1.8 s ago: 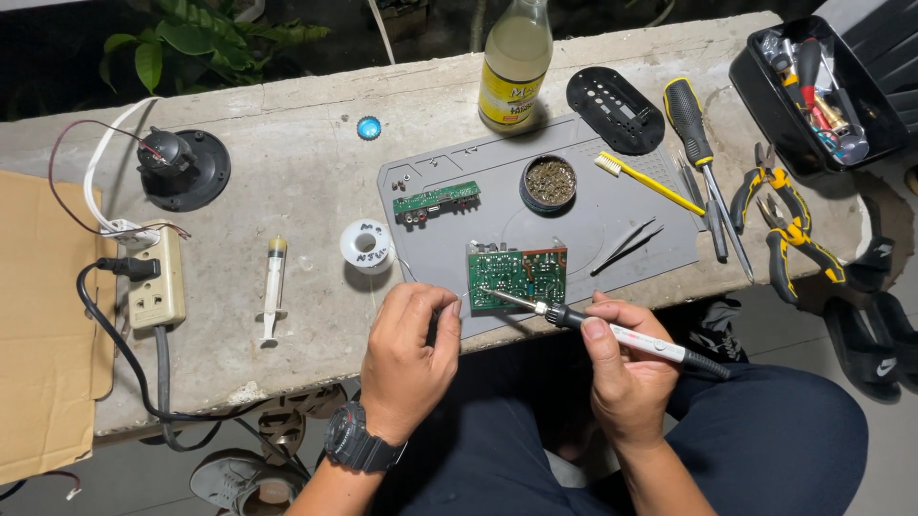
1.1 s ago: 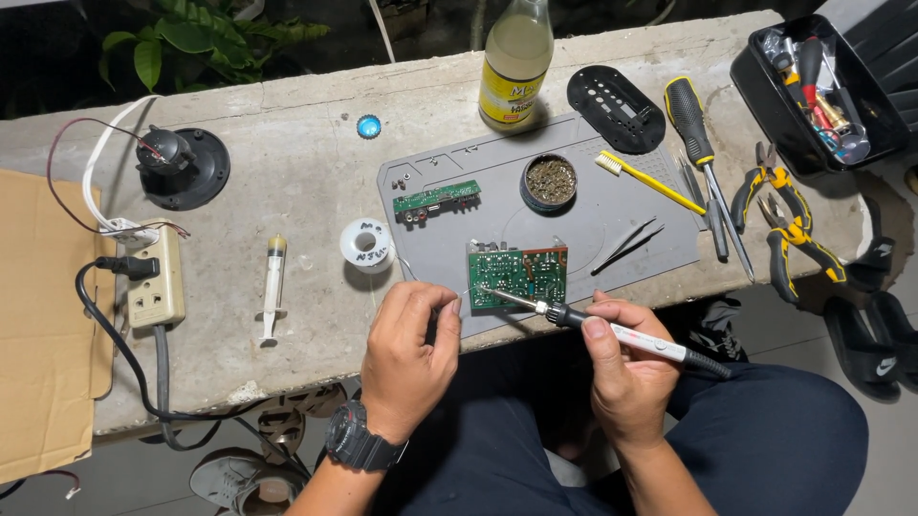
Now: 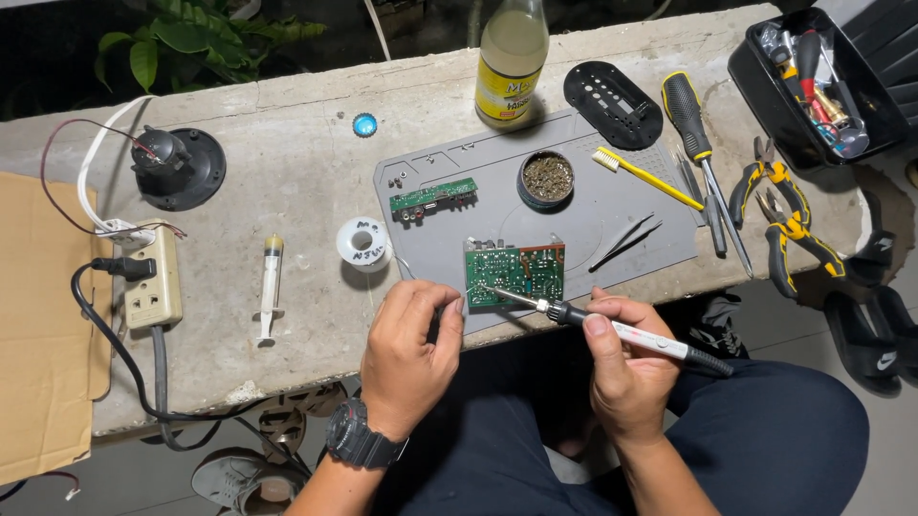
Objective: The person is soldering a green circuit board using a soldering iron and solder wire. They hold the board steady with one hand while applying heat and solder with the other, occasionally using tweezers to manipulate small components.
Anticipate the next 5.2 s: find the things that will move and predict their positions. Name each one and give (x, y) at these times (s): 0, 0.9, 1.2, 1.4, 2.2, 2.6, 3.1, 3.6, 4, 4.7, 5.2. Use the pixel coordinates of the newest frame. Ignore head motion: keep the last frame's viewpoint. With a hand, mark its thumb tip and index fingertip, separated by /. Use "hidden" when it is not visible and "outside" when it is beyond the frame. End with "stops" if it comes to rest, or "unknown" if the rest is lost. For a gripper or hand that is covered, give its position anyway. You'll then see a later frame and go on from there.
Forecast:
left hand: (453, 301)/(455, 303) (454, 302)/(457, 304) (451, 300)/(453, 301) (452, 300)/(454, 300) (453, 300)/(456, 302) (455, 301)/(460, 302) (459, 301)/(461, 301) (461, 301)/(461, 299) (452, 300)/(454, 297) (442, 297)/(443, 287) (446, 303)/(449, 304)

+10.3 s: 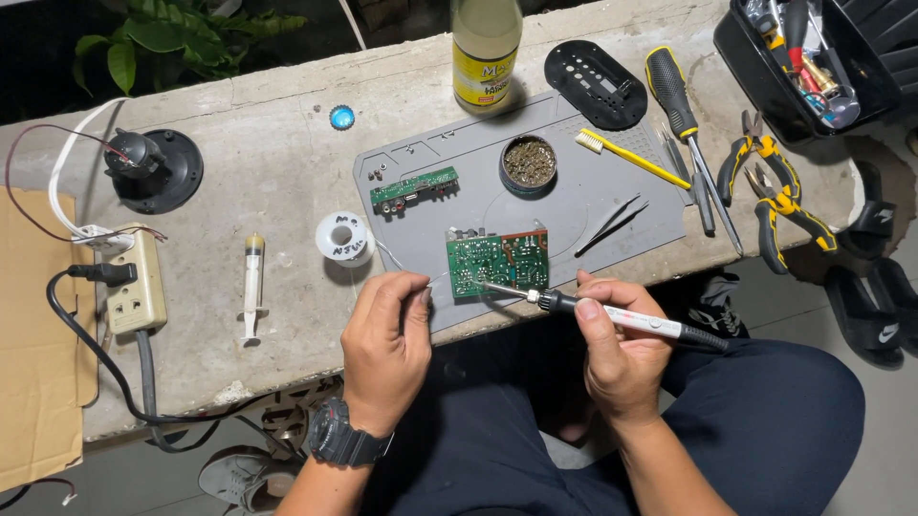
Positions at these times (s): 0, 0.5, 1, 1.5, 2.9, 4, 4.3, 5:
left hand: (420, 291)/(422, 282) (435, 295)/(442, 288) (437, 296)/(446, 288) (441, 295)/(448, 288) (442, 297)/(447, 288) (424, 293)/(429, 286) (423, 294)/(427, 281) (416, 289)/(425, 291)

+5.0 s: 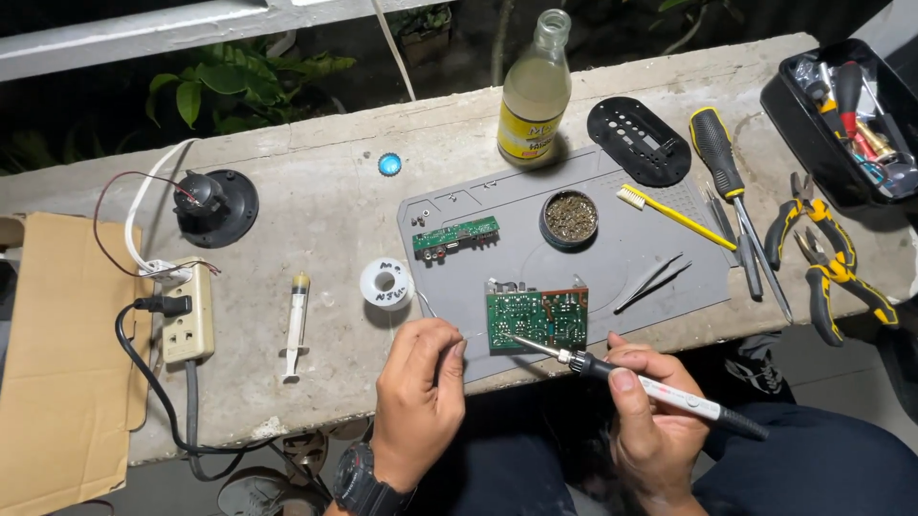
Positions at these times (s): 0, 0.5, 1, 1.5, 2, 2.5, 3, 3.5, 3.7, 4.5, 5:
white and black soldering iron: (634, 381) (627, 378) (629, 379) (637, 382) (630, 379) (628, 378) (628, 378) (628, 378) (644, 377) (628, 362) (629, 362)
right hand: (621, 373)/(618, 363) (613, 370)/(616, 360) (613, 369)/(617, 359) (624, 372)/(623, 365) (615, 369)/(617, 361) (614, 369)/(616, 359) (613, 368)/(616, 360) (613, 367)/(614, 359) (632, 365)/(630, 359) (618, 350)/(618, 345) (618, 350)/(615, 345)

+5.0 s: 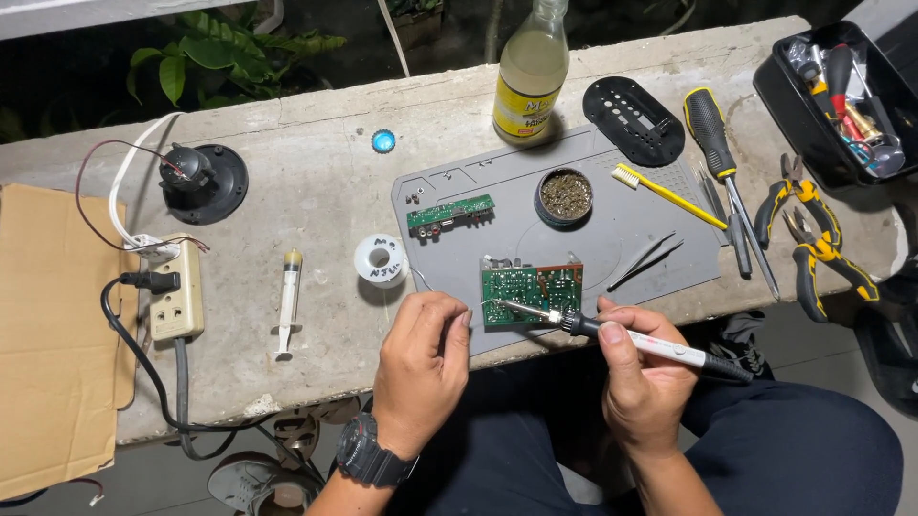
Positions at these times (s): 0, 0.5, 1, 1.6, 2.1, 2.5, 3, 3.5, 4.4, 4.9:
right hand: (612, 325)/(609, 321) (612, 326)/(610, 322) (612, 345)/(610, 337) (603, 340)/(604, 331) stops

